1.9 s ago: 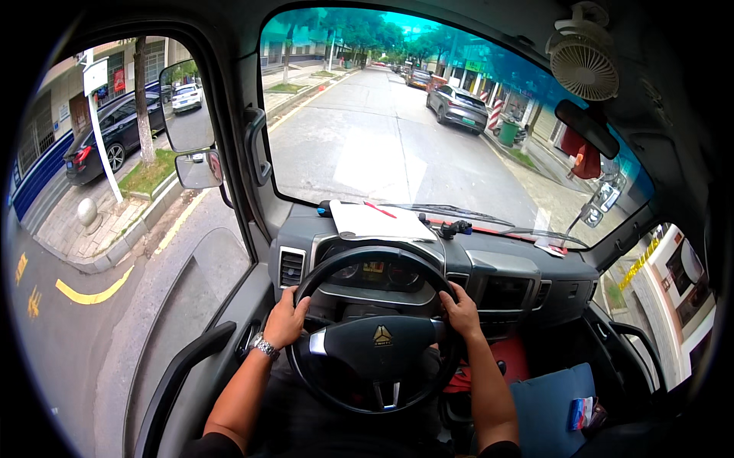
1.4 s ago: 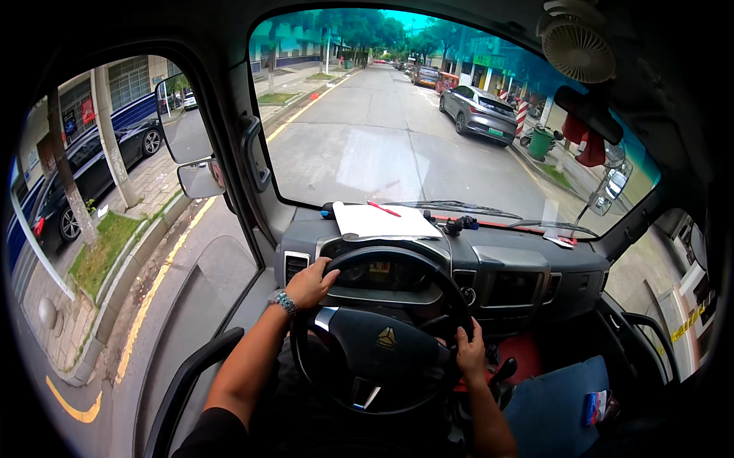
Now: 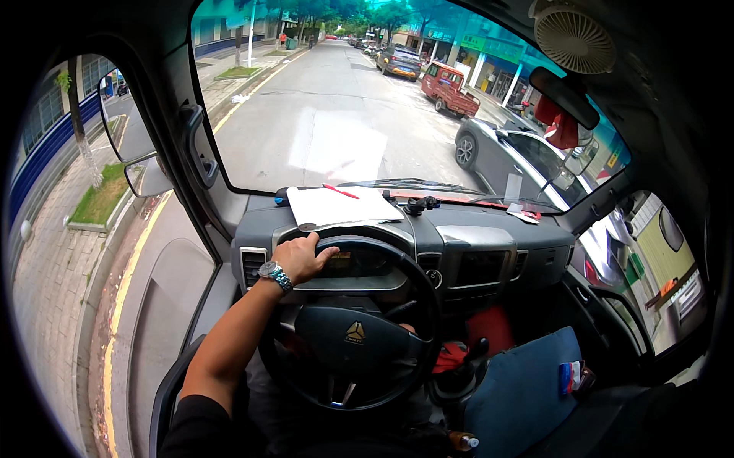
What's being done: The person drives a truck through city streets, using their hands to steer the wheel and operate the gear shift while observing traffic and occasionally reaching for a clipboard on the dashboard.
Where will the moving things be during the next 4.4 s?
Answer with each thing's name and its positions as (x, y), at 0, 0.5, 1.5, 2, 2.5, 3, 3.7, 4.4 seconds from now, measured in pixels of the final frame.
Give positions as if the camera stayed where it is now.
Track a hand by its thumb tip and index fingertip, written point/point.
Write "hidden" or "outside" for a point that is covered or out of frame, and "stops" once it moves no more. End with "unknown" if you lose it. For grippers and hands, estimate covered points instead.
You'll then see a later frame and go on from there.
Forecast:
left hand: (336, 250)/(313, 244) (333, 252)/(311, 249) (340, 254)/(319, 248) (326, 240)/(308, 230) (327, 254)/(305, 249) (330, 256)/(307, 253) (335, 253)/(312, 249) (345, 250)/(320, 246)
right hand: outside/(448, 441) (437, 448)/(452, 425) (433, 439)/(458, 427) outside outside/(444, 448) (481, 415)/(477, 398) (427, 289)/(422, 289) (430, 297)/(428, 294)

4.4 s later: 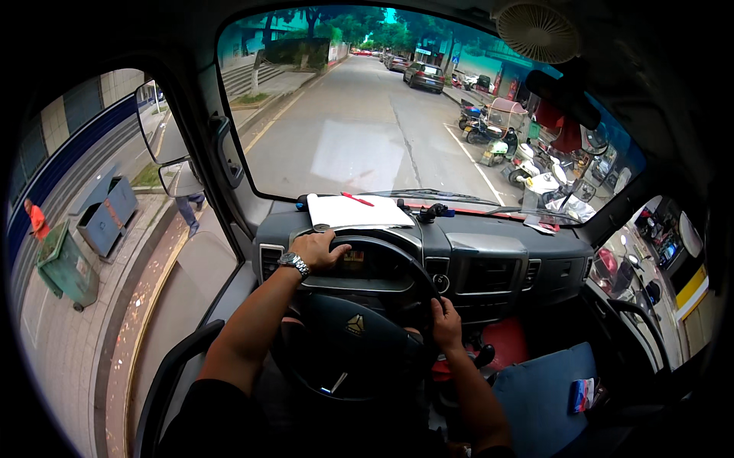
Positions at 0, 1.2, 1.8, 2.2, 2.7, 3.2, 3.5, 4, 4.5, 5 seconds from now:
left hand: (348, 247)/(329, 242) (339, 249)/(319, 248) (337, 252)/(317, 251) (331, 258)/(311, 256) (329, 258)/(312, 252) (333, 259)/(316, 253) (330, 259)/(313, 254) (328, 262)/(310, 260) stops
right hand: (433, 300)/(434, 299) (422, 291)/(435, 273) (423, 289)/(435, 271) (421, 283)/(432, 266) stops

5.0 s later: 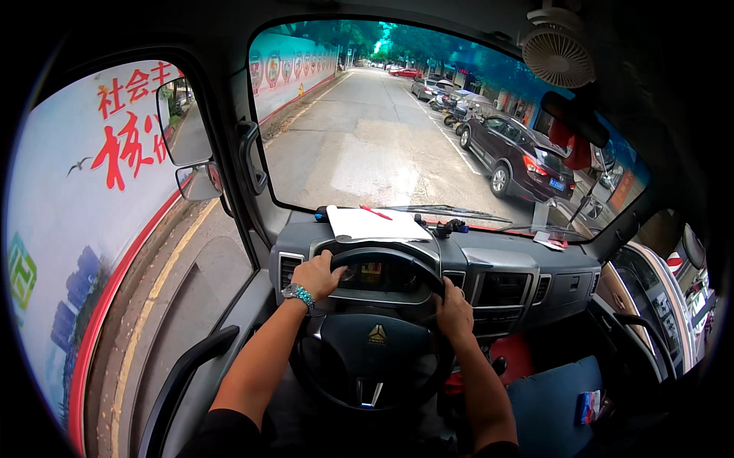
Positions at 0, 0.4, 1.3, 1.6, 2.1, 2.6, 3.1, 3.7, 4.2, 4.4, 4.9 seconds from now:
left hand: (343, 269)/(325, 264) (343, 268)/(327, 262) (345, 269)/(329, 261) (346, 269)/(332, 258) (360, 267)/(349, 253) (364, 266)/(353, 253) (326, 286)/(310, 280) (332, 280)/(318, 271) (335, 280)/(321, 269) (335, 280)/(320, 270) (340, 277)/(327, 266)
right hand: (436, 296)/(447, 279) (436, 295)/(447, 277) (436, 297)/(448, 279) (438, 300)/(449, 283) (445, 313)/(458, 296) (447, 319)/(459, 302) (428, 285)/(435, 265) (434, 291)/(444, 274) (437, 292)/(446, 274) (437, 292)/(445, 275) (442, 298)/(451, 282)

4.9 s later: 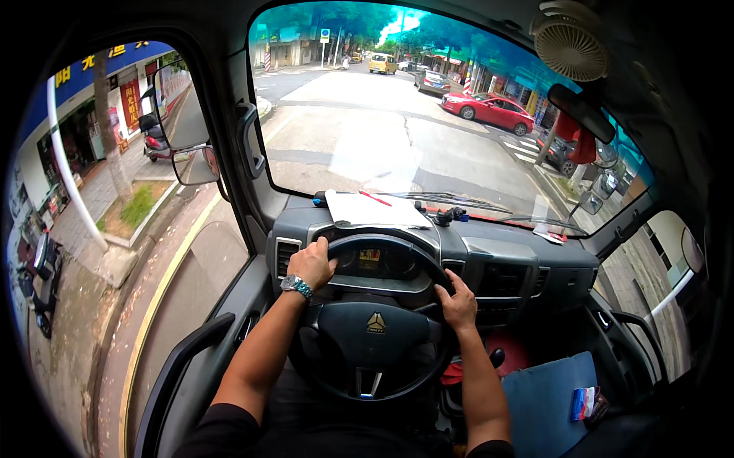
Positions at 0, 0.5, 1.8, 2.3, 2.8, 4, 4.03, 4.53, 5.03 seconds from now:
left hand: (335, 261)/(321, 249) (335, 261)/(324, 248) (348, 255)/(333, 245) (344, 256)/(328, 249) (350, 254)/(339, 243) (336, 260)/(326, 247) (335, 260)/(325, 248) (337, 260)/(328, 248) (365, 257)/(347, 245)
right hand: (438, 286)/(448, 270) (438, 286)/(447, 272) (443, 295)/(451, 280) (443, 290)/(450, 275) (447, 288)/(456, 277) (442, 295)/(454, 282) (442, 295)/(454, 282) (444, 295)/(455, 281) (449, 320)/(460, 305)

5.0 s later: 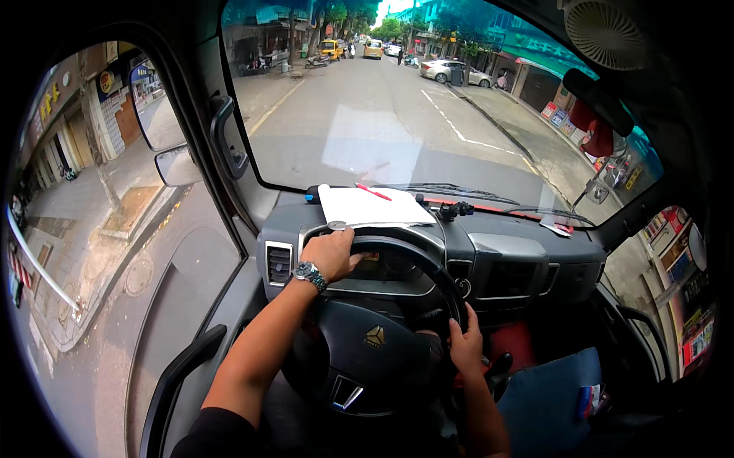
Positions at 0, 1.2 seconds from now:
left hand: (363, 255)/(343, 241) (398, 252)/(378, 232)
right hand: (452, 321)/(464, 304) (451, 338)/(466, 323)

